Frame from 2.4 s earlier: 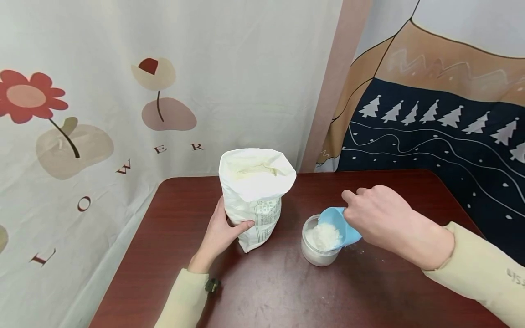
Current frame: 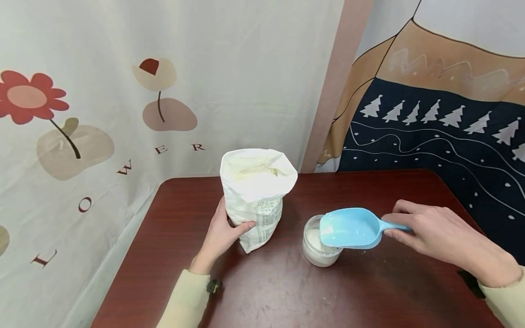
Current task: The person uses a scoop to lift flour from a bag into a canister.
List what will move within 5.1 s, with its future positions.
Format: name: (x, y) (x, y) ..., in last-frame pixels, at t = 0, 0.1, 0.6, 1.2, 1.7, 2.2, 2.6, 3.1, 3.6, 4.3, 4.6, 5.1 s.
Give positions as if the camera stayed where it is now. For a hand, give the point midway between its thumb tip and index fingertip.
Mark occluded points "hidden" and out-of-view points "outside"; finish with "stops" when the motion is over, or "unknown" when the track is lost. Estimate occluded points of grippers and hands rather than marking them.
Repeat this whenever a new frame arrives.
light blue plastic scoop: (359, 228) (359, 228) (361, 215) (343, 181) (330, 173) (308, 167) (290, 163) (279, 172) (281, 179) (273, 180) (269, 179) (263, 178)
right hand: (376, 233) (377, 233) (380, 221) (366, 187) (350, 178) (329, 172) (310, 166) (295, 168) (299, 167) (285, 170) (280, 173) (275, 176)

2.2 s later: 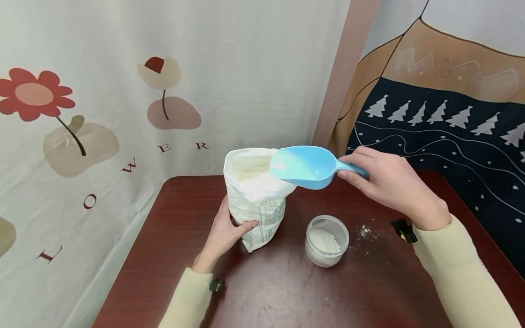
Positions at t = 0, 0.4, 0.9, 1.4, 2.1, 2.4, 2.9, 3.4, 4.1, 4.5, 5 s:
light blue plastic scoop: (312, 167) (294, 163) (283, 172) (284, 179) (277, 180) (273, 179) (266, 177) stops
right hand: (333, 172) (314, 166) (298, 168) (303, 167) (289, 170) (284, 173) (278, 176) (275, 179) (276, 180) (278, 180) (283, 178)

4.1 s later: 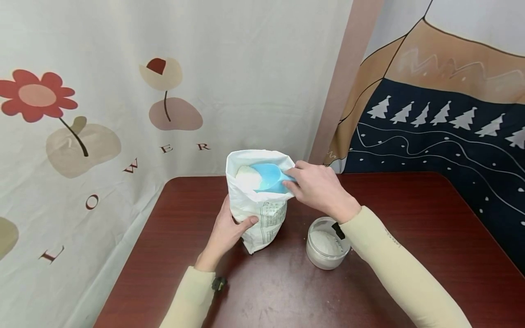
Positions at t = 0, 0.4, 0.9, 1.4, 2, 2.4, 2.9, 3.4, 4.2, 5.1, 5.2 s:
light blue plastic scoop: (267, 177) (268, 176) (268, 175) (270, 175) (276, 172) (278, 170) (285, 165) (298, 163) (335, 177) (360, 205) (362, 210)
right hand: (278, 181) (279, 181) (284, 180) (288, 180) (294, 178) (297, 177) (304, 175) (318, 174) (357, 189) (383, 216) (385, 221)

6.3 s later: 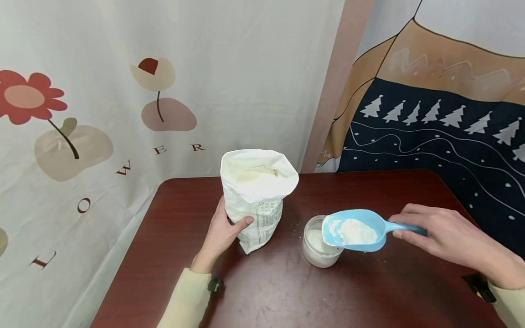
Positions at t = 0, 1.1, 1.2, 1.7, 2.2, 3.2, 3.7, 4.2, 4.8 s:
light blue plastic scoop: (363, 230) (359, 227) (358, 227) (356, 227) (354, 226) (347, 226) (346, 224) (343, 222) (341, 221)
right hand: (383, 232) (376, 228) (376, 228) (371, 226) (366, 222) (360, 218) stops

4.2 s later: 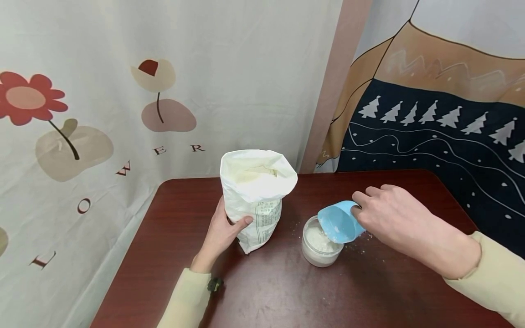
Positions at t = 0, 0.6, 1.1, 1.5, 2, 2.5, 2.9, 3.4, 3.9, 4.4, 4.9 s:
light blue plastic scoop: (341, 221) (340, 221) (347, 222) (353, 224) (354, 226) (353, 224) (355, 217) (352, 209) (344, 190) (316, 170) (288, 167)
right hand: (359, 216) (359, 217) (366, 222) (371, 226) (374, 229) (376, 229) (376, 223) (372, 217) (363, 198) (335, 175) (306, 169)

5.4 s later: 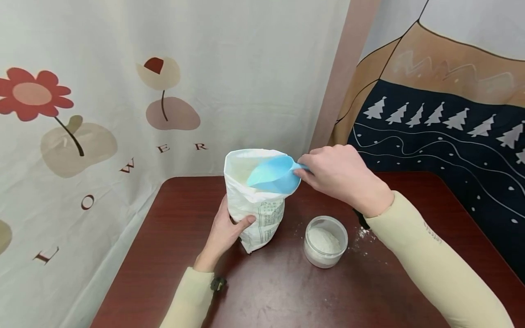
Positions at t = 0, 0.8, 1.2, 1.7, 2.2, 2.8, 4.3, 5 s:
right hand: (294, 172) (292, 170) (288, 170) (283, 172) (283, 176) (282, 181) (288, 179) (293, 177)

